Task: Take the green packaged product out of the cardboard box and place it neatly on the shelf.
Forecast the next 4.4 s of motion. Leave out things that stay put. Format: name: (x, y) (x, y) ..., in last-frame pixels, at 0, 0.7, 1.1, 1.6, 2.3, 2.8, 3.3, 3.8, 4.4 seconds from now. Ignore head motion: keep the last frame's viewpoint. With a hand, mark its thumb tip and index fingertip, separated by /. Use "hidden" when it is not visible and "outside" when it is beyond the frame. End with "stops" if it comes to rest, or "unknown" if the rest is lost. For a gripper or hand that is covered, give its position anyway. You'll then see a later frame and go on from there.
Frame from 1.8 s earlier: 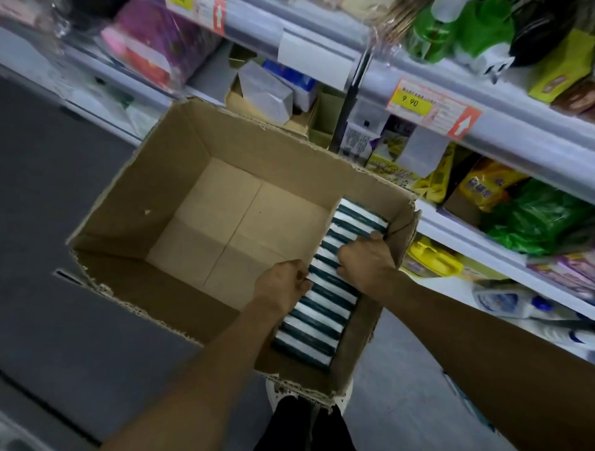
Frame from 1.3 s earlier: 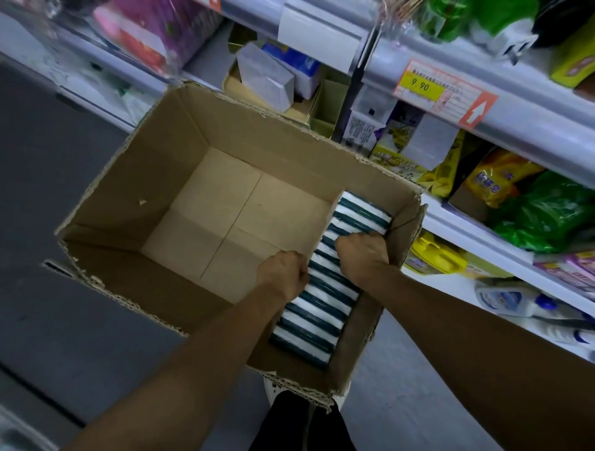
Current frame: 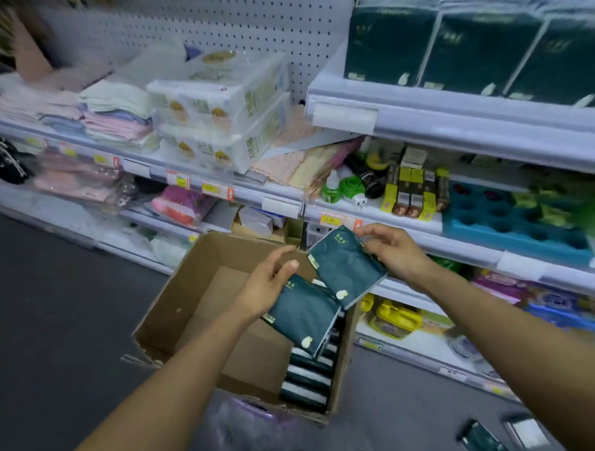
green tissue pack: (347, 266) outside outside outside outside outside stops
green tissue pack: (301, 313) (553, 296) outside outside outside outside outside outside outside
left hand: (296, 260)/(298, 248) (548, 225)/(553, 243) outside outside outside outside outside outside outside
right hand: (364, 245)/(353, 238) outside outside outside outside outside outside outside outside

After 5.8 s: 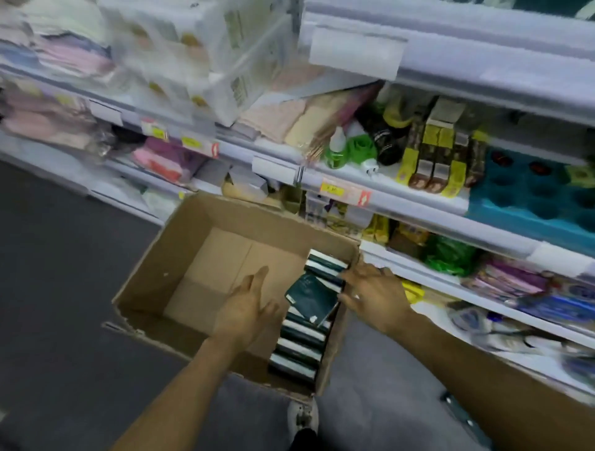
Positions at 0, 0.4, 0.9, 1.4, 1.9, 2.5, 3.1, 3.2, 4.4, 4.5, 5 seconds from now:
green tissue pack: (311, 299) (303, 295) (303, 296) (328, 253) (417, 178) outside outside outside outside outside outside
green tissue pack: (303, 333) (303, 333) (304, 339) (290, 297) (319, 229) (329, 98) (339, 55) (341, 52) outside outside outside
left hand: (276, 297)/(264, 263) (281, 315)/(274, 296) (290, 338)/(286, 325) (280, 273)/(266, 281) (305, 168)/(301, 181) outside/(293, 28) outside outside outside outside outside
right hand: (337, 288)/(336, 270) (305, 302)/(321, 277) (305, 305)/(320, 290) (320, 263)/(341, 240) (409, 185)/(433, 161) outside outside outside outside outside outside

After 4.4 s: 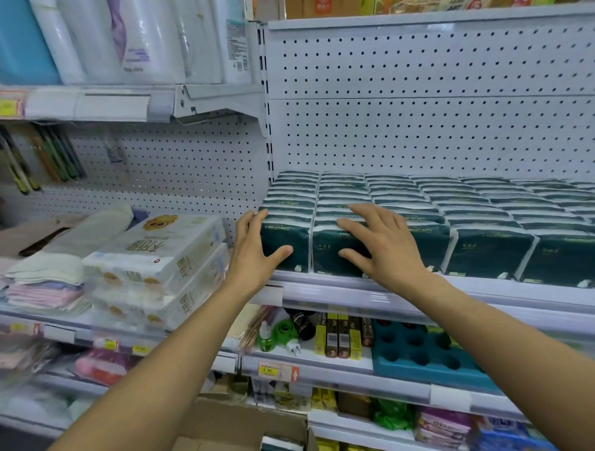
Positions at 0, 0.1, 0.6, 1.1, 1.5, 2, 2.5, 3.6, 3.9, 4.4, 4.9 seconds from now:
green tissue pack: hidden hidden hidden outside outside outside outside (369, 347) (438, 262) (413, 257) (411, 253)
green tissue pack: hidden hidden hidden outside outside outside outside (292, 401) (345, 345) (359, 320) (376, 314)
left hand: (289, 245)/(265, 209) (289, 245)/(265, 210) (291, 249)/(266, 210) (254, 396)/(238, 349) outside outside outside (277, 346)/(284, 348) (325, 295)/(333, 296) (339, 278)/(344, 278) (348, 269)/(356, 269)
right hand: (342, 249)/(344, 223) (342, 247)/(341, 221) (342, 244)/(346, 219) (299, 388)/(297, 364) outside outside outside (378, 339)/(377, 315) (456, 258)/(451, 237) (428, 251)/(421, 230) (423, 263)/(415, 233)

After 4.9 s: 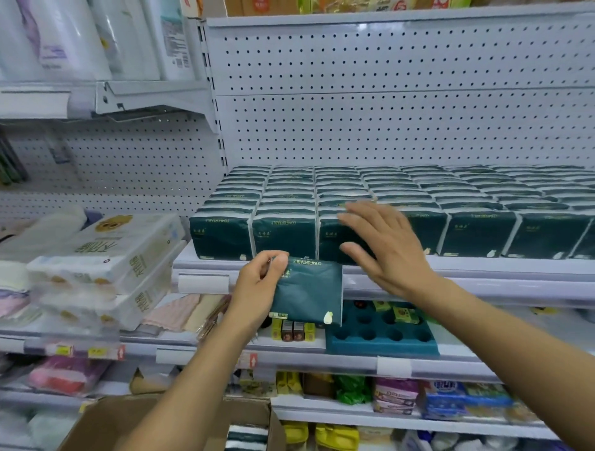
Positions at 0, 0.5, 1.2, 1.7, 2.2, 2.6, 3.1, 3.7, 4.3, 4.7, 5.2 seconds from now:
green tissue pack: (306, 291) (402, 269) (417, 242) stops
green tissue pack: (247, 449) (247, 449) (247, 449) (247, 449) (247, 449) (247, 449) (245, 446) (246, 449) (232, 396) (298, 341) (462, 261)
green tissue pack: outside outside outside outside outside outside outside outside (199, 449) (240, 383) (381, 309)
left hand: (281, 253)/(290, 253) (352, 236)/(345, 221) (350, 250)/(356, 212) (360, 245)/(355, 206) (270, 374)/(264, 332) outside/(193, 415) outside/(223, 446) outside (187, 436)/(182, 425) (220, 353)/(225, 343) (366, 274)/(368, 270)
right hand: (345, 242)/(341, 216) (406, 272)/(400, 238) (421, 240)/(418, 218) (418, 236)/(419, 206) (310, 362)/(308, 326) (256, 434)/(253, 412) (244, 440)/(248, 439) (244, 443)/(243, 440) (233, 398)/(240, 383) (308, 331)/(305, 310) (492, 244)/(473, 227)

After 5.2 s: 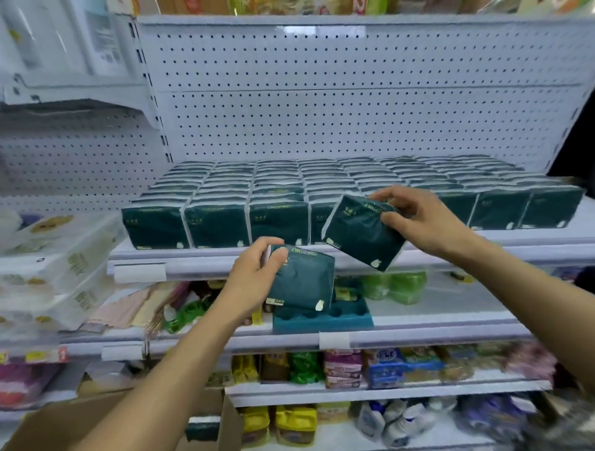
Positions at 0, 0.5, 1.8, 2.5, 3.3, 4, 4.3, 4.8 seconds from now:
green tissue pack: (364, 232) (402, 216) stops
green tissue pack: (300, 278) (357, 257) (484, 210) (457, 216) stops
left hand: (283, 247)/(288, 245) (337, 227)/(339, 226) (410, 210)/(401, 181) (400, 225)/(401, 194) (314, 327)/(303, 287) outside/(134, 426) outside outside
right hand: (384, 214)/(368, 201) (415, 203)/(397, 197) (483, 211)/(476, 187) (453, 211)/(444, 193) (357, 311)/(352, 282) (196, 443)/(192, 416) (195, 435)/(191, 414) (204, 427)/(206, 416)

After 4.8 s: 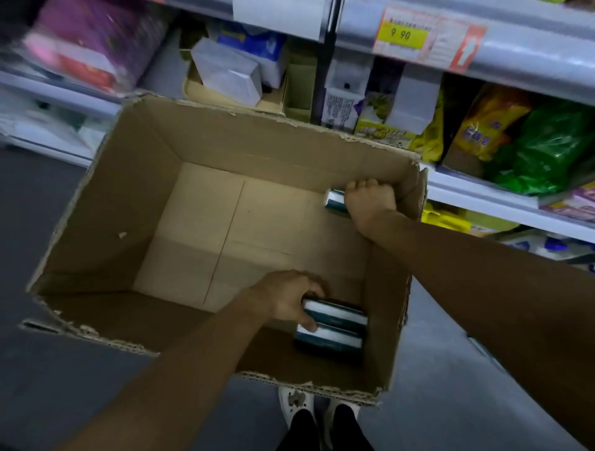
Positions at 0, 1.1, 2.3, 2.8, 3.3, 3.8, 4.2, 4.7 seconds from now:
left hand: (318, 327)/(326, 296) outside unknown

